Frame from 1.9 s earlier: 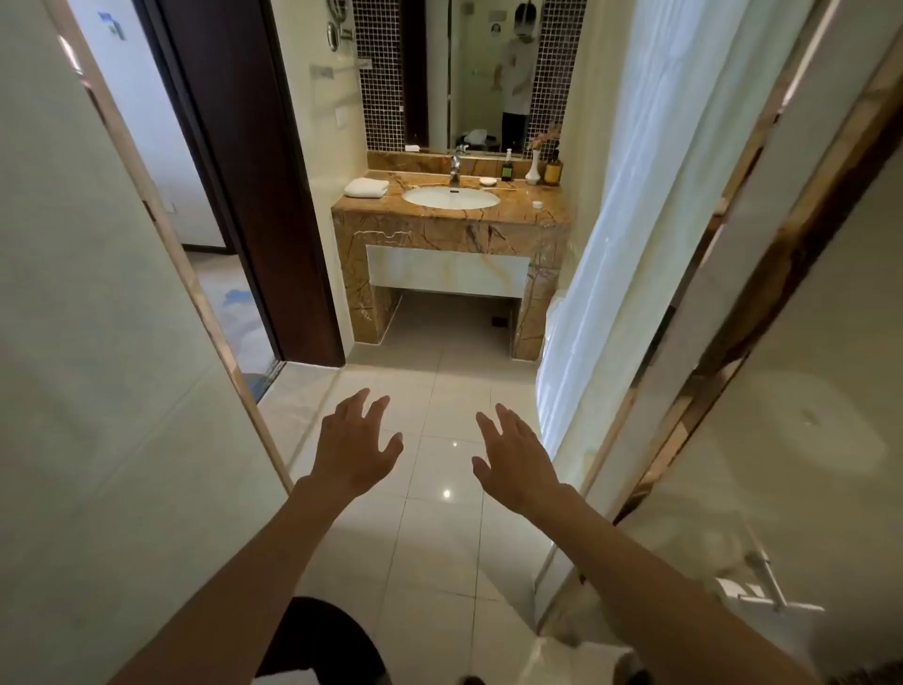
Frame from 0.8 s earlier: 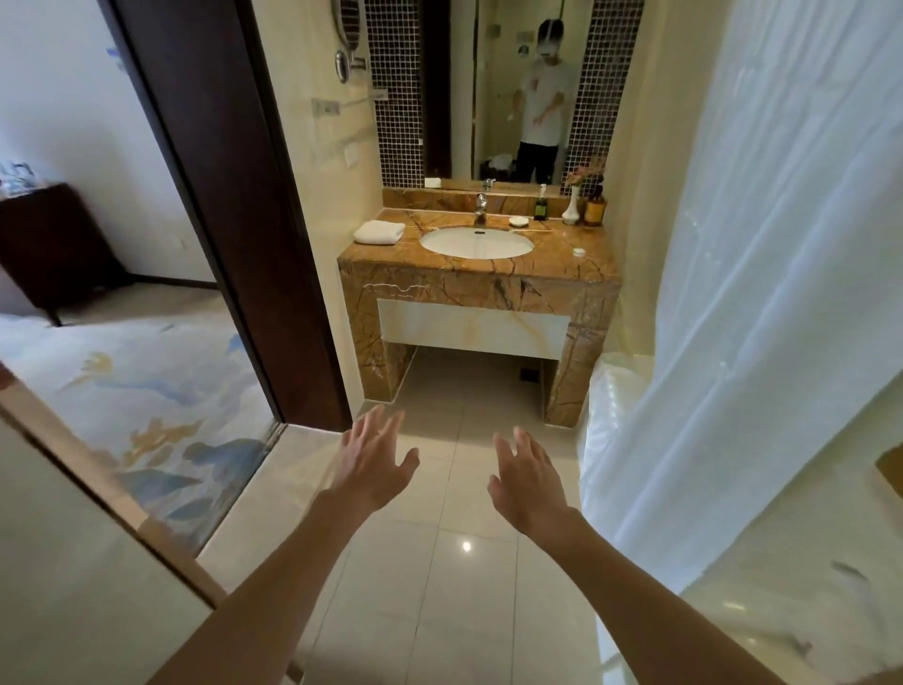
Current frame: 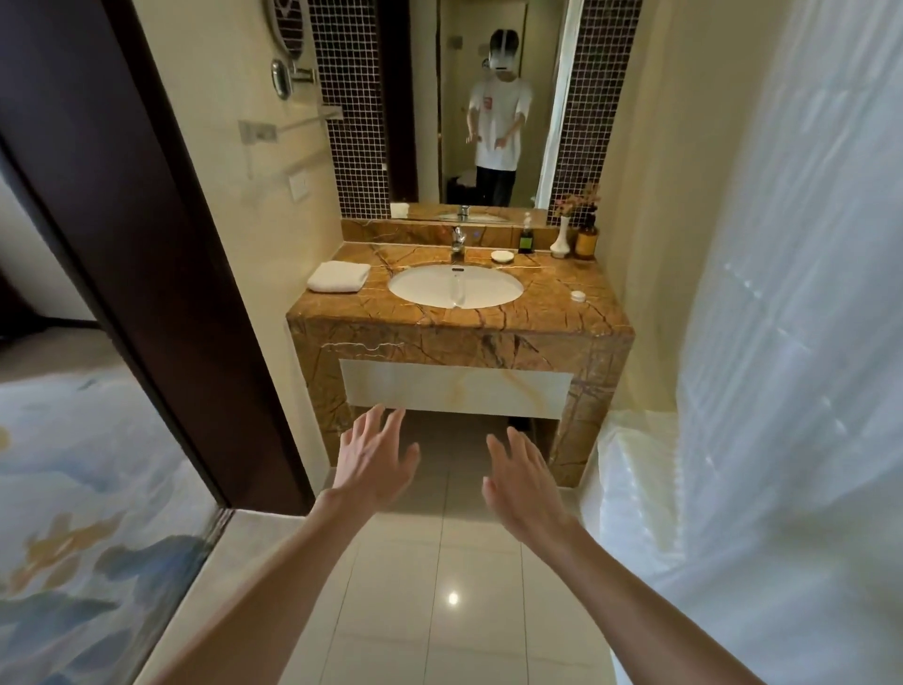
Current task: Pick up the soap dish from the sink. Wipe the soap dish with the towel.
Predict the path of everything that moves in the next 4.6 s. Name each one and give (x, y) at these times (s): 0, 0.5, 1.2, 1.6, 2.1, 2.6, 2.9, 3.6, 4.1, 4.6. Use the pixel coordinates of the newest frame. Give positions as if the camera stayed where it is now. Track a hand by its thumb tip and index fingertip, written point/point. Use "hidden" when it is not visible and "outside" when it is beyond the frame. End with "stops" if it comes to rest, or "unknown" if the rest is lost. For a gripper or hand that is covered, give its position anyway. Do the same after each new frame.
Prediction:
small white soap dish: (502, 256) (502, 256) (502, 256) (502, 256) (502, 256) (502, 256) (502, 256) (503, 256) (492, 254) (471, 263)
left hand: (415, 440)/(400, 404) (421, 350)/(412, 329) (441, 270)/(435, 255) (454, 254)/(449, 245) (468, 247)/(464, 244) (477, 250)/(474, 248) (474, 252)/(472, 252) (470, 254)/(468, 253) (461, 262)/(459, 261) (438, 269)/(434, 269)
right hand: (487, 472)/(492, 429) (475, 369)/(480, 340) (476, 287)/(477, 270) (485, 267)/(489, 253) (495, 259)/(497, 249) (508, 251)/(508, 252) (515, 249)/(516, 252) (515, 259)/(513, 259) (505, 257)/(503, 256) (482, 261)/(481, 266)

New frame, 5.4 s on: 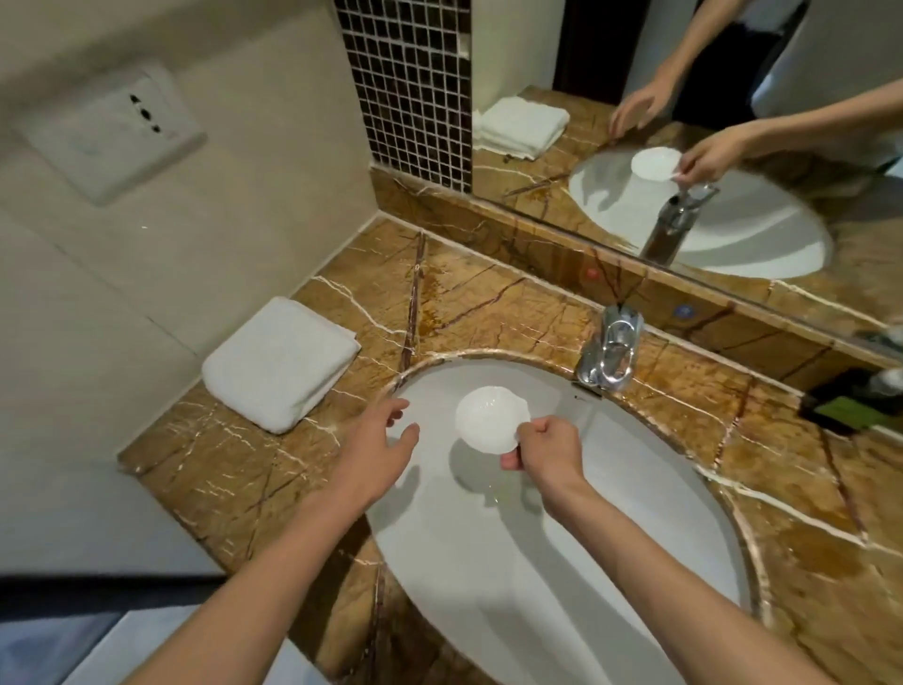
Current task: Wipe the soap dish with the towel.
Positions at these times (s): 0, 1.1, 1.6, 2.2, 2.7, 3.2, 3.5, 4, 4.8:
small white soap dish: (492, 419) (343, 365) (337, 358) (338, 355) (331, 374) (336, 358) (337, 371) (343, 366) hidden
left hand: (415, 422)/(410, 399) (302, 353)/(309, 332) (308, 362)/(327, 342) (329, 363)/(324, 346) (293, 395)/(305, 377) (324, 376)/(320, 340) (318, 378)/(330, 358) (330, 376)/(330, 352) (327, 381)/(331, 353)
right hand: (524, 431)/(517, 433) (375, 367)/(368, 378) (353, 351)/(351, 357) (339, 366)/(336, 365) (340, 358)/(336, 369) (339, 375)/(344, 364) (344, 360)/(339, 365) (347, 362)/(343, 351) (354, 356)/(344, 357)

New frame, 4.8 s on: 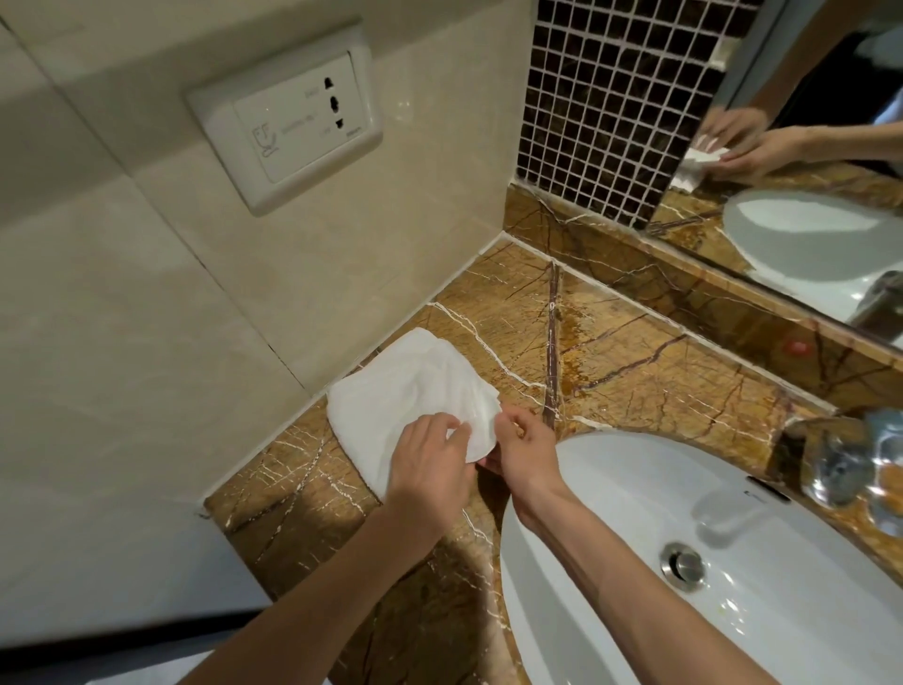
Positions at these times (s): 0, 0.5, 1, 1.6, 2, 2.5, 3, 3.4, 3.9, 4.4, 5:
small white soap dish: hidden hidden hidden hidden (522, 404) (460, 421) (410, 418) (396, 427) (397, 430) (367, 405) (371, 399)
white folded towel: (408, 400) (411, 401) (412, 401) (414, 402) (411, 401) (406, 390) (429, 403) (420, 401) (419, 404) (429, 411) (424, 410)
left hand: (469, 447)/(471, 410) (454, 476)/(466, 449) (449, 457)/(462, 435) (474, 444)/(472, 432) (474, 444)/(465, 412) (461, 391)/(464, 399) (390, 419)/(396, 404) (393, 424)/(405, 426) (393, 423)/(405, 431) (354, 415)/(366, 399) (380, 409)/(391, 394)
right hand: (498, 417)/(483, 416) (498, 418)/(497, 405) (494, 410)/(476, 415) (486, 425)/(489, 422) (538, 401)/(544, 385) (461, 446)/(465, 406) (475, 440)/(481, 453) (420, 401)/(419, 394) (420, 411)/(417, 410) (429, 419)/(422, 419) (403, 443)/(402, 432)

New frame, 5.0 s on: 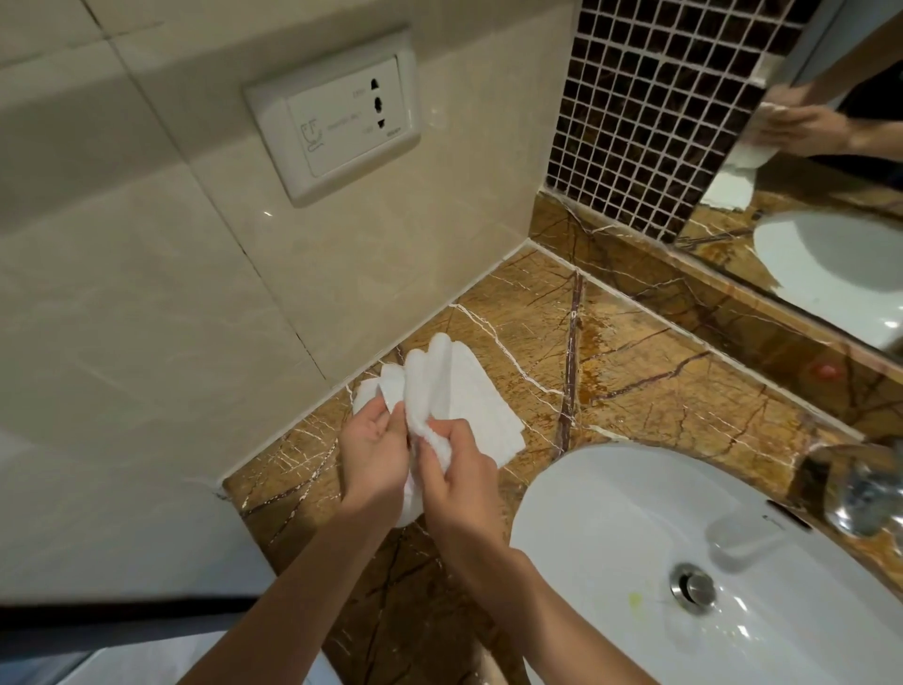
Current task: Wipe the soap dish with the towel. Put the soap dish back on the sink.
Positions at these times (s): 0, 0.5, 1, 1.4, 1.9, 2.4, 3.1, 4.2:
small white soap dish: (391, 393) (405, 409) (402, 416) (400, 421) (375, 415) (371, 395) (410, 388) outside
white folded towel: (443, 407) (439, 409) (437, 405) (440, 413) (437, 410) (457, 421) (454, 421) (410, 383)
left hand: (399, 403)/(411, 389) (412, 424)/(429, 410) (388, 393)/(423, 402) (400, 416)/(410, 415) (376, 419)/(391, 413) (356, 392)/(365, 382) (404, 393)/(407, 386) (894, 667)/(871, 661)
right hand: (421, 437)/(420, 426) (427, 411)/(426, 406) (411, 420)/(412, 408) (443, 416)/(440, 414) (416, 439)/(415, 436) (513, 409)/(511, 403) (505, 401)/(514, 385) outside/(872, 657)

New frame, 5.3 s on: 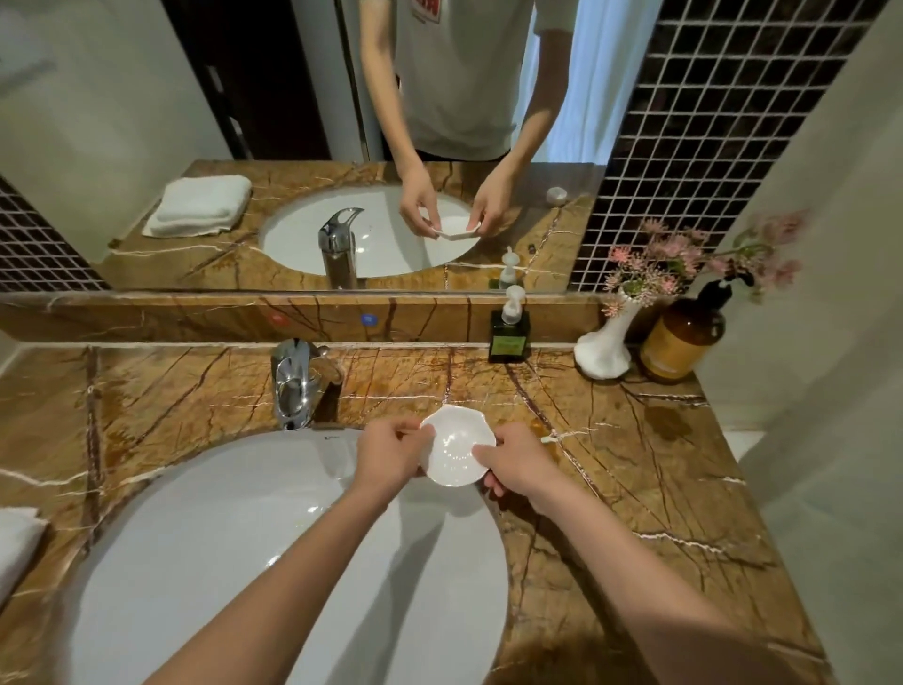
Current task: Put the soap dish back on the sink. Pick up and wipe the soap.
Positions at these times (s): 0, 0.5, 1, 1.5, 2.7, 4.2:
small white soap dish: (456, 445) (460, 407) (459, 406) (454, 390) stops
left hand: (429, 427)/(428, 430) (427, 403)/(428, 416) (430, 398)/(435, 409) (429, 380)/(424, 380) (459, 426)/(458, 401) outside/(636, 634)
right hand: (482, 449)/(476, 458) (493, 401)/(493, 414) (492, 399)/(494, 410) (488, 382)/(486, 391) (506, 441)/(518, 405) outside/(684, 611)

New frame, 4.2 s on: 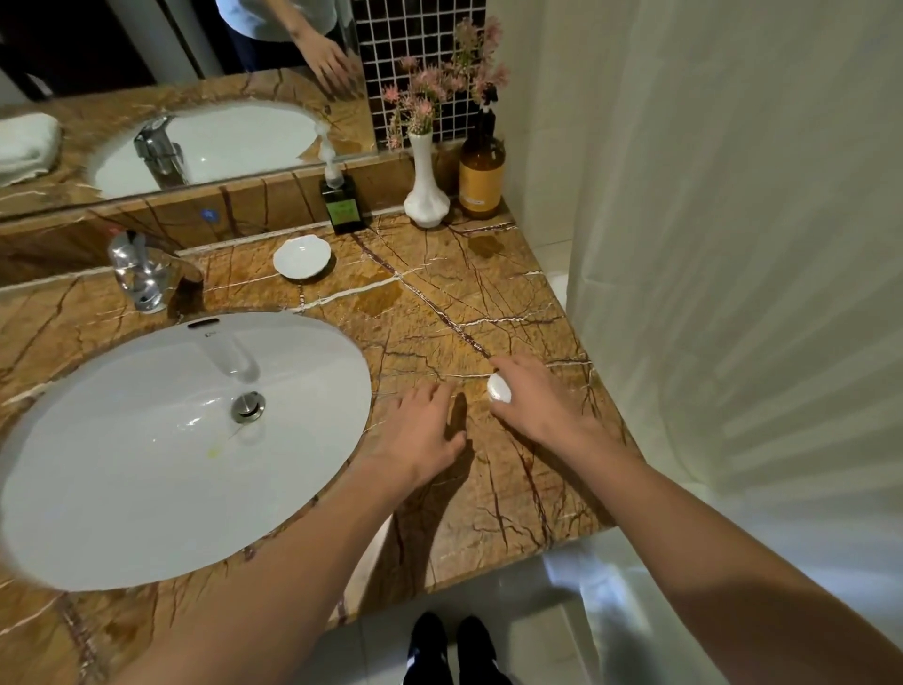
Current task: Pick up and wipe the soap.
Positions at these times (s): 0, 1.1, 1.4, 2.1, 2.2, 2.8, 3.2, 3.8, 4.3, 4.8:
small round white soap: (499, 387) (577, 391) (547, 378) (380, 317) (364, 308) (327, 278) (310, 266) (306, 269) (315, 269) (315, 269)
small round white soap: hidden (512, 393) (484, 371) (274, 330) (255, 324) (244, 282) (252, 276) (265, 273) (275, 264) (306, 252)
left hand: (467, 429)/(453, 374) (520, 405)/(511, 364) (499, 384)/(481, 350) (284, 334)/(259, 309) (266, 328)/(242, 302) (256, 282)/(234, 257) (263, 276)/(241, 256) (277, 272)/(254, 250) (285, 264)/(264, 242) (316, 258)/(294, 232)
right hand: (487, 404)/(490, 356) (567, 396)/(576, 360) (539, 387)/(543, 351) (360, 323)/(364, 306) (342, 313)/(346, 296) (305, 278)/(307, 245) (292, 269)/(290, 237) (292, 267)/(291, 247) (315, 246)/(305, 232) (346, 249)/(337, 235)

